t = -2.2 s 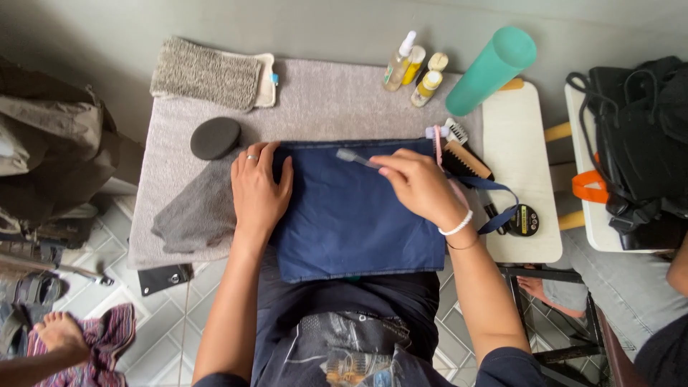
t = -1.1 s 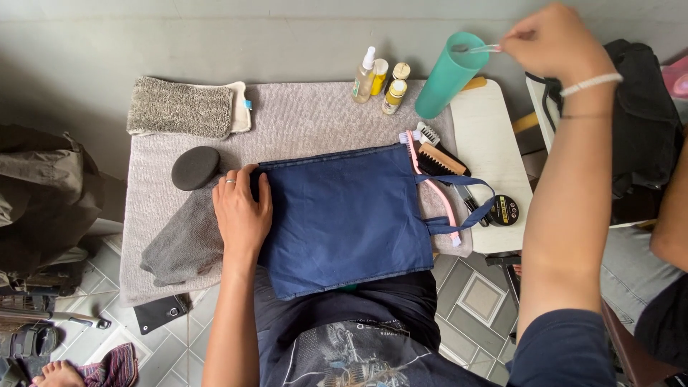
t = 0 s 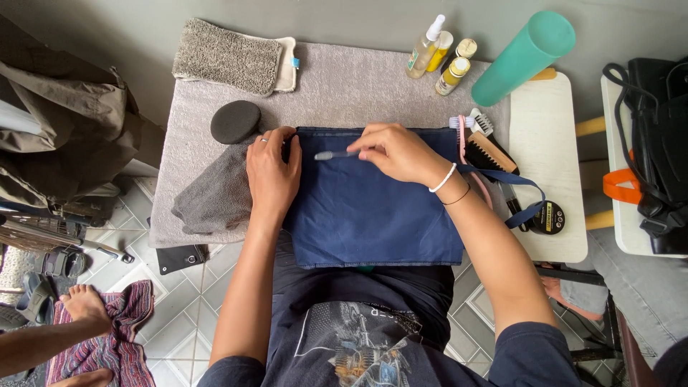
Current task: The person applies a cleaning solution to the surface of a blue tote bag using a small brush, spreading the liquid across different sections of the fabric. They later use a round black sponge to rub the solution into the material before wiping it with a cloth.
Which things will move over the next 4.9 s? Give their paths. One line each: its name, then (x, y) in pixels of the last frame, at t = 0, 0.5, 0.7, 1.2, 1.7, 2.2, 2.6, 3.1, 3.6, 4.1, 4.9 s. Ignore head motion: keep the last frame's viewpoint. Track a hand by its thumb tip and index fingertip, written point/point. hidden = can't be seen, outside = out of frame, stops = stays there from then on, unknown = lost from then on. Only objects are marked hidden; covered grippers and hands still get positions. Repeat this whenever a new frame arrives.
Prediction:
small clear toothbrush with gray head: (341, 154) (349, 152) (354, 153) (361, 153) (367, 159) (379, 145) (387, 141) (477, 88) (525, 61) (569, 34) (412, 107)
right hand: (362, 154)/(351, 152) (371, 154)/(359, 150) (373, 154)/(361, 152) (381, 153)/(369, 150) (386, 158)/(373, 156) (400, 147)/(387, 143) (406, 141)/(395, 138) (474, 106)/(459, 98) (580, 31)/(558, 40) (598, 27)/(583, 40) (436, 114)/(425, 112)

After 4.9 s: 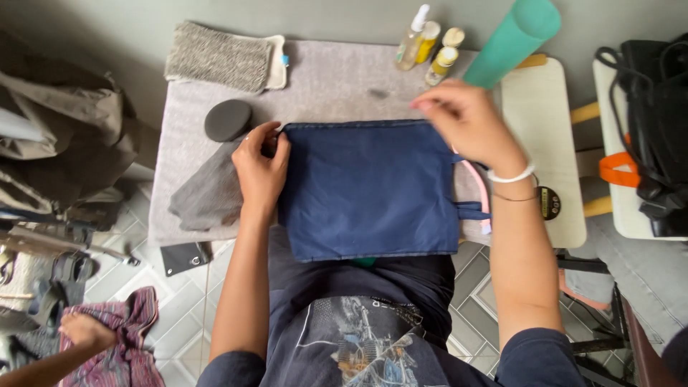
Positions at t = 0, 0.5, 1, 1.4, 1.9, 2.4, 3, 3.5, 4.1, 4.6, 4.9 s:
small clear toothbrush with gray head: (400, 100) (318, 152) (312, 134) (311, 142) (310, 147) (315, 152) (330, 150) (323, 155) (305, 166) (318, 161) (329, 169)
right hand: (424, 105)/(413, 104) (338, 153)/(328, 148) (335, 135)/(326, 130) (334, 140)/(324, 137) (331, 147)/(322, 144) (337, 150)/(327, 147) (350, 149)/(341, 146) (343, 154)/(332, 151) (326, 163)/(315, 162) (338, 159)/(329, 159) (349, 168)/(340, 167)

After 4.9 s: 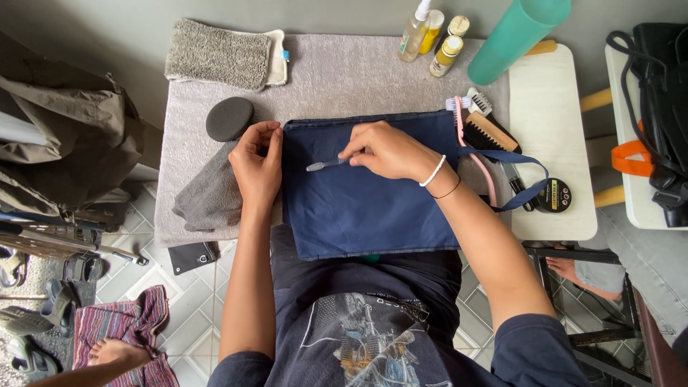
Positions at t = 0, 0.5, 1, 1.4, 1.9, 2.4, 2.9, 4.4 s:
small clear toothbrush with gray head: (332, 163) (347, 146) (352, 158) outside (565, 17) (516, 45) (341, 160) (371, 159)
left hand: (276, 128)/(278, 125) (275, 130)/(277, 127) (277, 130)/(278, 125) (286, 136)/(282, 129) (288, 135)/(285, 129) (282, 136)/(280, 130) stops
right hand: (353, 163)/(343, 161) (367, 145)/(360, 145) (373, 158)/(363, 156) outside/(636, 4) (548, 3)/(533, 17) (534, 56)/(515, 54) (362, 158)/(354, 155) (390, 157)/(388, 161)

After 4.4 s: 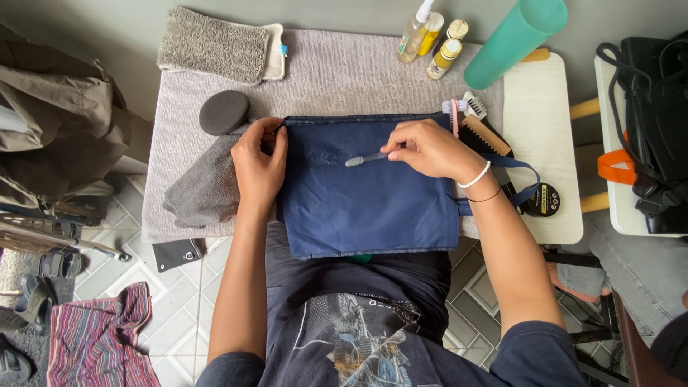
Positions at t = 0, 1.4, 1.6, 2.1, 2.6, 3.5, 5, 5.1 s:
small clear toothbrush with gray head: (372, 157) (393, 150) (397, 151) (403, 146) (406, 162) (397, 171) (401, 145) (388, 144)
left hand: (282, 129)/(283, 121) (282, 131)/(281, 123) (281, 131)/(281, 123) (281, 131)/(282, 123) (279, 133)/(280, 125) (281, 137)/(289, 136) (372, 120)/(376, 118) (372, 121)/(376, 119)
right hand: (391, 155)/(388, 159) (416, 150)/(411, 154) (421, 153)/(416, 155) (424, 150)/(420, 146) (427, 167)/(422, 164) (408, 192)/(401, 184) (405, 166)/(401, 157) (395, 162)/(388, 155)

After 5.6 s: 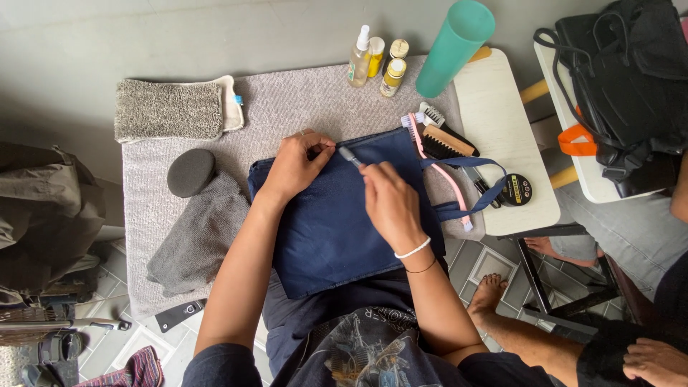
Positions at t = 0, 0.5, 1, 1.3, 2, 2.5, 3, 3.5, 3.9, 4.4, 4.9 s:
small clear toothbrush with gray head: (357, 163) (386, 155) (382, 171) (392, 173) (383, 185) (401, 179) (400, 178) (409, 181) (414, 176) (416, 183) (406, 144)
right hand: (367, 179)/(360, 174) (395, 169)/(390, 164) (391, 184)/(385, 183) (402, 187)/(394, 184) (395, 201)/(388, 202) (410, 193)/(403, 192) (410, 195)/(399, 190) (418, 194)/(410, 193) (423, 193)/(415, 189) (426, 200)/(417, 199) (415, 158)/(407, 153)

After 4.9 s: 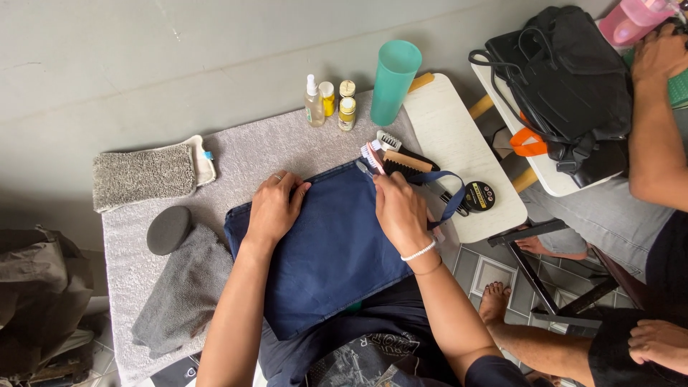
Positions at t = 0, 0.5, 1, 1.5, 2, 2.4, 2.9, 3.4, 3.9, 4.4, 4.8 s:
small clear toothbrush with gray head: (371, 175) (376, 184) (388, 213) (366, 188) (368, 195) (371, 216) (341, 187) (358, 219) (355, 232) (319, 201) (344, 237)
right hand: (381, 186)/(373, 183) (385, 197)/(379, 191) (398, 227)/(389, 219) (375, 204)/(369, 193) (377, 209)/(370, 199) (381, 233)/(375, 222) (351, 197)/(344, 195) (368, 234)/(360, 227) (366, 247)/(362, 243) (332, 216)/(323, 207) (354, 251)/(348, 245)

